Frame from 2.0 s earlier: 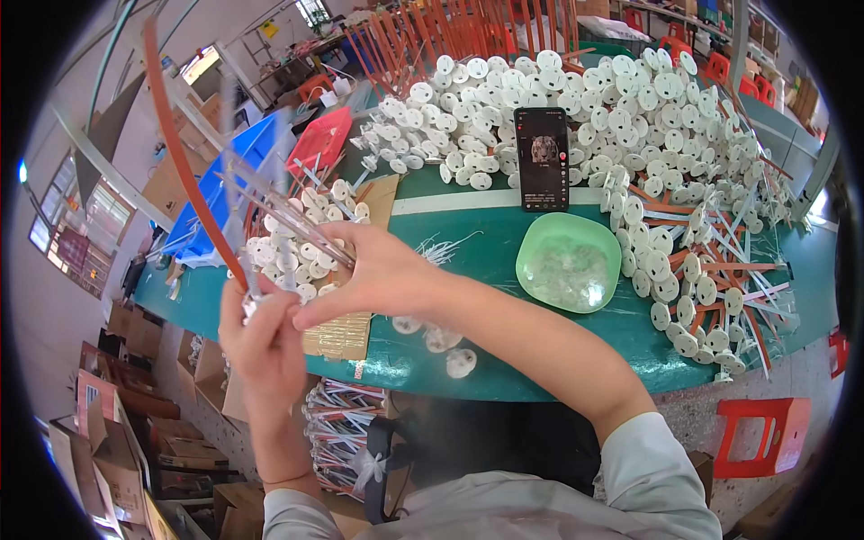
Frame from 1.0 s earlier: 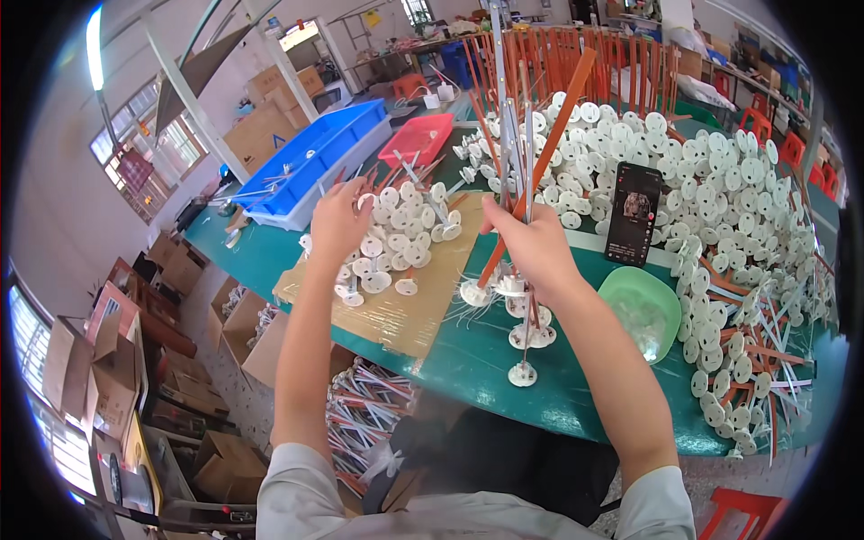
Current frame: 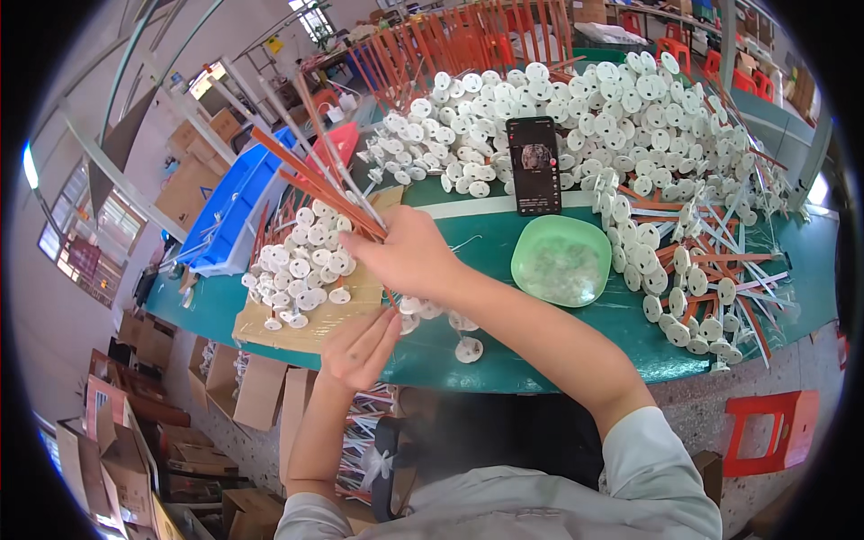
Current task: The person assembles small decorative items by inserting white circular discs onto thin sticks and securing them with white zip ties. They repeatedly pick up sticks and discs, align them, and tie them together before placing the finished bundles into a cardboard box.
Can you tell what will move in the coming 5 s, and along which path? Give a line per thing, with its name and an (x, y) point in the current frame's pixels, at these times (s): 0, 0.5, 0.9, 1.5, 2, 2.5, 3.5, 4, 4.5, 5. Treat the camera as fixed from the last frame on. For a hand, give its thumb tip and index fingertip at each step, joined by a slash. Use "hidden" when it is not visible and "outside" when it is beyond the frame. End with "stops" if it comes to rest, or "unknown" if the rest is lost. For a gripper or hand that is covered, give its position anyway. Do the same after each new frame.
bundle of orange and white LED strips with white discs: (371, 229) (360, 264) (390, 272) (429, 452) (468, 445) (474, 434) (499, 432) (464, 408) (453, 417) (451, 419)
left hand: (400, 338)/(390, 314) (385, 235)/(373, 214) (382, 177)/(358, 170) (496, 511)/(481, 489) (505, 504)/(511, 455) (502, 478)/(521, 486) (494, 449)/(524, 448) (456, 445)/(497, 434) (452, 449)/(482, 447) (451, 456)/(484, 454)
right hand: (340, 242)/(368, 251) (375, 297)/(381, 271) (378, 311)/(396, 253) (419, 452)/(408, 426) (441, 475)/(443, 456) (432, 428)/(435, 372) (464, 430)/(462, 418) (413, 381)/(435, 414) (406, 415)/(423, 431) (403, 415)/(421, 432)

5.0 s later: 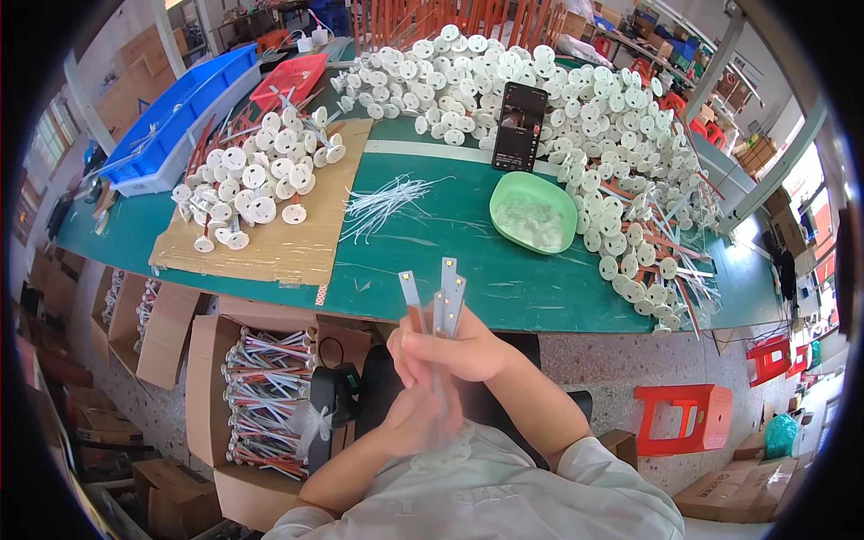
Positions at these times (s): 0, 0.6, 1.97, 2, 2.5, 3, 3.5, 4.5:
bundle of orange and white LED strips with white discs: (437, 351) (386, 345) (476, 378) (477, 376) (477, 384) (466, 376) (452, 359) (474, 372)
left hand: (433, 397)/(454, 398) (393, 381)/(417, 390) (473, 390)/(495, 372) (476, 387)/(496, 377) (476, 403)/(493, 388) (464, 429)/(478, 391) (464, 392)/(467, 361) (461, 397)/(484, 379)
right hand: (401, 339)/(413, 362) (349, 330)/(357, 339) (501, 390)/(505, 384) (503, 389)/(509, 381) (490, 429)/(474, 409) (474, 430)/(459, 407) (467, 396)/(456, 380) (494, 395)/(492, 386)

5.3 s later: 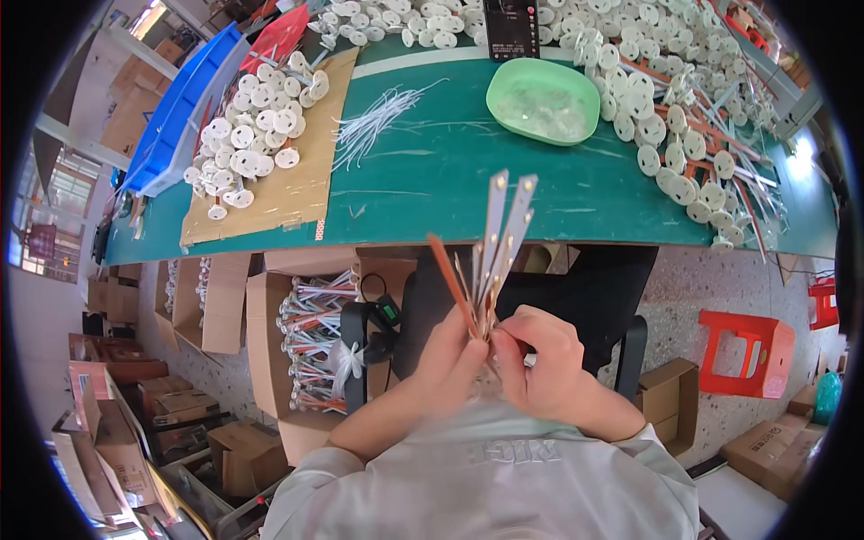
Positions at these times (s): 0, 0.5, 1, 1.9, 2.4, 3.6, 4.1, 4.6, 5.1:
bundle of orange and white LED strips with white discs: (482, 317) (477, 295) (484, 292) (492, 290) (488, 300) (492, 284) (491, 294) (495, 298) (294, 291)
thin white tie: (489, 331) (483, 312) (481, 310) (488, 313) (492, 314) hidden hidden hidden hidden
left hand: (486, 341)/(493, 309) (465, 311)/(489, 310) (482, 308)/(498, 280) (487, 305)/(504, 289) (485, 315)/(492, 295) (479, 303)/(481, 286) (484, 324)/(481, 307) (487, 312)/(489, 300) (313, 306)/(317, 293)
right hand: (497, 337)/(505, 327) (504, 329)/(512, 311) (500, 323)/(483, 321) (502, 325)/(488, 310) (495, 330)/(490, 318) (488, 327)/(483, 314) (503, 314)/(513, 294) (501, 313)/(505, 307) (346, 286)/(349, 266)

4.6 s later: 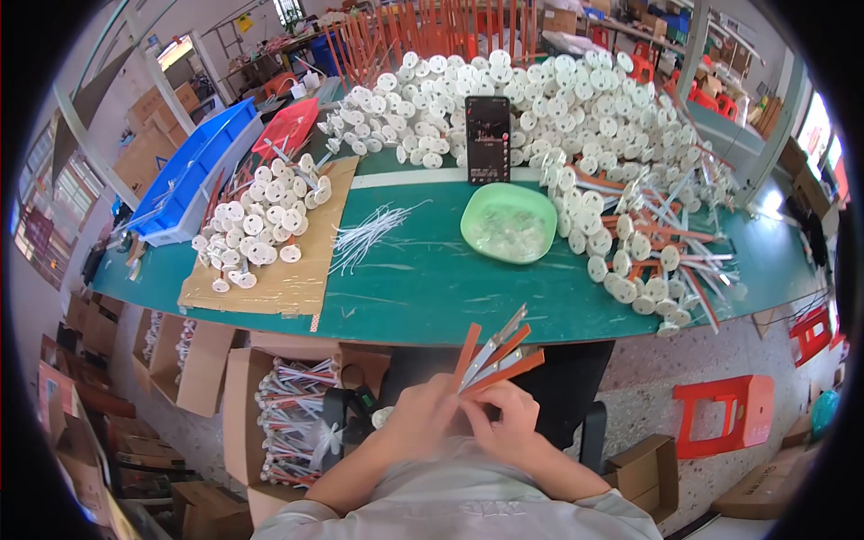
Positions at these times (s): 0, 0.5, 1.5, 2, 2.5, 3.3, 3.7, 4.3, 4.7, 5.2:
bundle of orange and white LED strips with white discs: (463, 387) (296, 367) (313, 379) (312, 375) (319, 379) (301, 377) (273, 384) (303, 369) (314, 368) (315, 373)
left hand: (456, 399)/(458, 389) (312, 381)/(316, 371) (314, 378)/(320, 375) (318, 374)/(310, 361) (308, 374)/(315, 382) (291, 364)/(293, 364) (277, 379)/(275, 379) (292, 362)/(285, 372) (298, 363)/(295, 371) (306, 368)/(298, 376)
right hand: (468, 400)/(471, 394) (342, 369)/(346, 353) (327, 346)/(324, 315) (320, 345)/(313, 317) (324, 340)/(315, 321) (323, 342)/(319, 326) (325, 342)/(320, 325) (313, 337)/(309, 317) stops

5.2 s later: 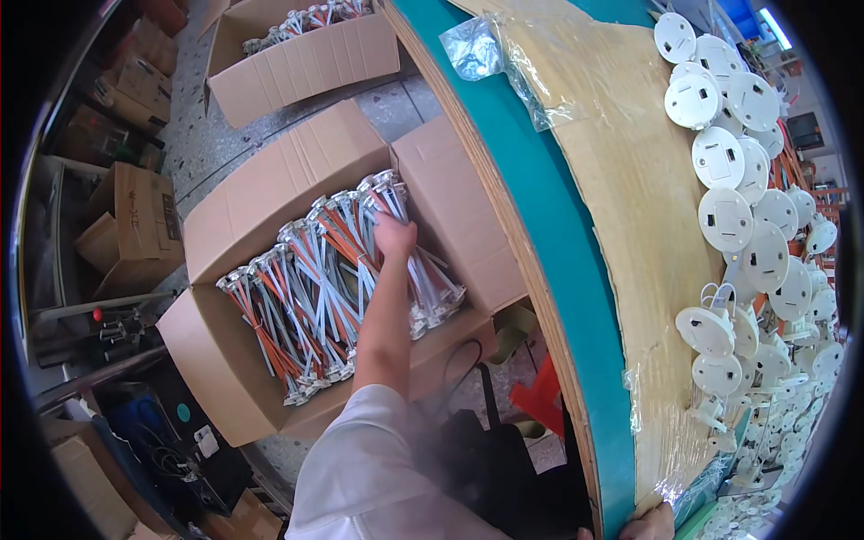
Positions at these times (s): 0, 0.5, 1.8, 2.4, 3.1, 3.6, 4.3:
left hand: (406, 223)/(385, 216) (418, 219)/(386, 217) (696, 499)/(710, 494) (690, 490)/(687, 489) stops

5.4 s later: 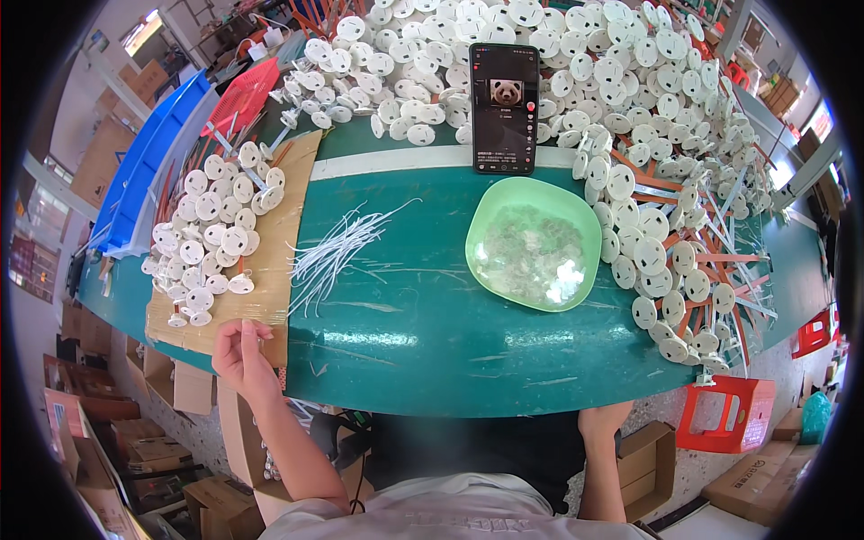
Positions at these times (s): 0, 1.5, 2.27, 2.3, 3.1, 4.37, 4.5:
left hand: (245, 322)/(249, 324) (272, 283)/(276, 294) (272, 281)/(275, 292) (271, 281)/(275, 292) (287, 288)/(290, 301) (208, 173)/(189, 188) (212, 168)/(195, 181)
right hand: (589, 376)/(605, 365) (333, 523)/(338, 527) (334, 528)/(336, 534) (333, 529)/(334, 535) (308, 534)/(317, 539) (472, 363)/(483, 346) (471, 367)/(481, 349)

